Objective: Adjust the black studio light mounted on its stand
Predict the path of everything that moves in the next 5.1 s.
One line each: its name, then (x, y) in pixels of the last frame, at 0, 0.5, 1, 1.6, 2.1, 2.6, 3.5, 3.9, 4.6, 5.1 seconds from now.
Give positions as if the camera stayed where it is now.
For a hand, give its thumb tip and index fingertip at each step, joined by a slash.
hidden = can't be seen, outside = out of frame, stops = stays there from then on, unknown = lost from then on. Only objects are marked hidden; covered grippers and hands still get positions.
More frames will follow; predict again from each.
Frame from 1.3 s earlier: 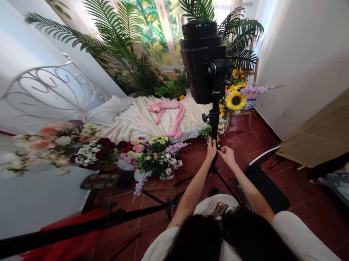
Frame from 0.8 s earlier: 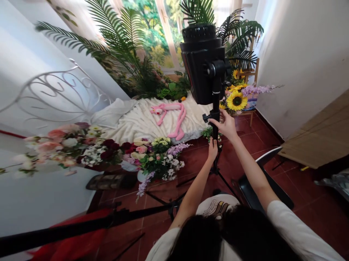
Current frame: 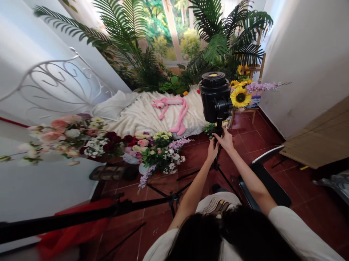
black cylindrical studio light on stand: (216, 99) (215, 99) (203, 124) stops
black dome lamp on stand: (49, 224) (49, 224) (49, 224) (49, 224) hidden hidden hidden hidden hidden outside
left hand: (218, 143)/(216, 137) (216, 141)/(216, 138) (187, 149)/(190, 145) (106, 232)/(119, 219) (101, 218)/(105, 208) (106, 217)/(105, 208) (115, 212)/(101, 213) (115, 211)/(108, 208) (115, 211)/(107, 209) (136, 208)/(131, 209)
right hand: (214, 135)/(218, 126) (223, 145)/(221, 152) (210, 153)/(208, 152) (133, 194)/(132, 197) (99, 200)/(116, 195) (99, 207)/(114, 198) (60, 244)/(53, 228) (84, 232)/(75, 218) (109, 199)/(113, 195) (121, 191)/(128, 189)

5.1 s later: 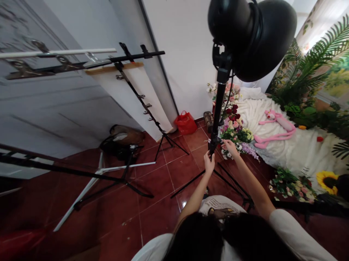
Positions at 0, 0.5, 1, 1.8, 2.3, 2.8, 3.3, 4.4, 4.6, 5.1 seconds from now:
black cylindrical studio light on stand: (344, 188) (344, 188) outside outside outside outside outside hidden hidden hidden
black dome lamp on stand: (224, 70) (222, 127) (222, 127) (222, 127) (222, 127) (222, 127) (222, 127) (222, 127) (222, 127) (225, 69)
left hand: (215, 154)/(211, 151) (267, 173)/(266, 173) (317, 214)/(314, 212) (311, 212)/(311, 210) (310, 209)/(313, 205) (310, 208)/(312, 205) (311, 209)/(311, 206) (220, 150)/(223, 151) (211, 151)/(214, 152) (213, 146)/(211, 141)
right hand: (223, 140)/(224, 142) (268, 187)/(267, 186) (311, 223)/(303, 221) (315, 213)/(325, 214) (330, 205)/(338, 204) outside (308, 219)/(304, 222) (229, 155)/(231, 155) (222, 153)/(222, 153) (221, 140)/(219, 139)

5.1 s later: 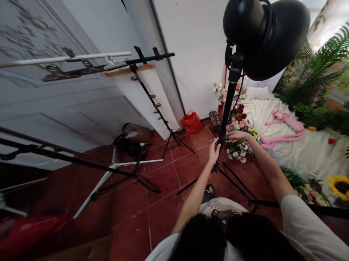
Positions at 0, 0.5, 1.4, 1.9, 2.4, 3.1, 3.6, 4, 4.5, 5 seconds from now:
black dome lamp on stand: (236, 70) (237, 69) (240, 49) (241, 44) (240, 47) (238, 126) stops
left hand: (220, 145)/(219, 140) (222, 143)/(220, 138) (221, 143)/(219, 137) (220, 142)/(220, 138) (220, 142)/(220, 138) (229, 156)/(228, 157) (298, 191)/(297, 190) (322, 210)/(322, 209) stops

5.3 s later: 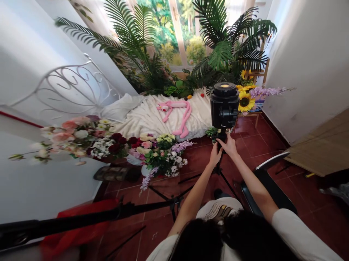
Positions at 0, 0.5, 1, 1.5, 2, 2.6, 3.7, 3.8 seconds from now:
black dome lamp on stand: (49, 226) (49, 226) (49, 226) (49, 226) (49, 226) hidden hidden outside
left hand: (222, 148)/(219, 142) (220, 145)/(221, 141) (214, 147)/(215, 143) (149, 185)/(153, 180) (110, 225)/(109, 222) (111, 218)/(110, 211) (117, 216)/(104, 215) (119, 214)/(107, 214)
right hand: (218, 139)/(222, 131) (224, 142)/(225, 139) (226, 150)/(222, 155) (170, 167)/(167, 173) unknown

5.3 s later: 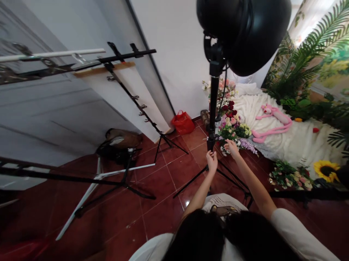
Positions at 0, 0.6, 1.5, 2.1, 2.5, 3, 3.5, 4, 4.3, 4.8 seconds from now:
black cylindrical studio light on stand: (344, 176) (344, 176) outside outside outside outside outside outside outside hidden
left hand: (215, 152)/(212, 150) (294, 184)/(296, 182) (308, 195)/(308, 193) (305, 196)/(307, 192) (306, 195)/(309, 192) (307, 195)/(308, 191) (306, 194)/(307, 191) (303, 190)/(305, 188) (259, 156)/(261, 157) (209, 145)/(212, 146)
right hand: (226, 139)/(226, 142) (292, 196)/(287, 193) (302, 202)/(298, 202) unknown

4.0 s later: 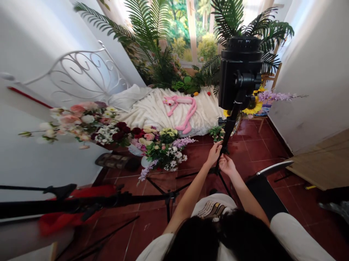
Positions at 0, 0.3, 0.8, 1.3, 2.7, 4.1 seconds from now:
black cylindrical studio light on stand: (240, 75) (249, 75) hidden hidden hidden hidden
black dome lamp on stand: (38, 208) (38, 208) (38, 208) outside hidden hidden
left hand: (220, 146)/(221, 142) (182, 155)/(186, 152) (115, 213)/(126, 203) (112, 206)/(107, 202) (111, 204)/(105, 198) (112, 206)/(108, 203)
right hand: (223, 155)/(224, 155) (203, 156)/(203, 155) (145, 187)/(143, 188) (113, 191)/(116, 191) (55, 216)/(64, 205) (111, 186)/(129, 186)

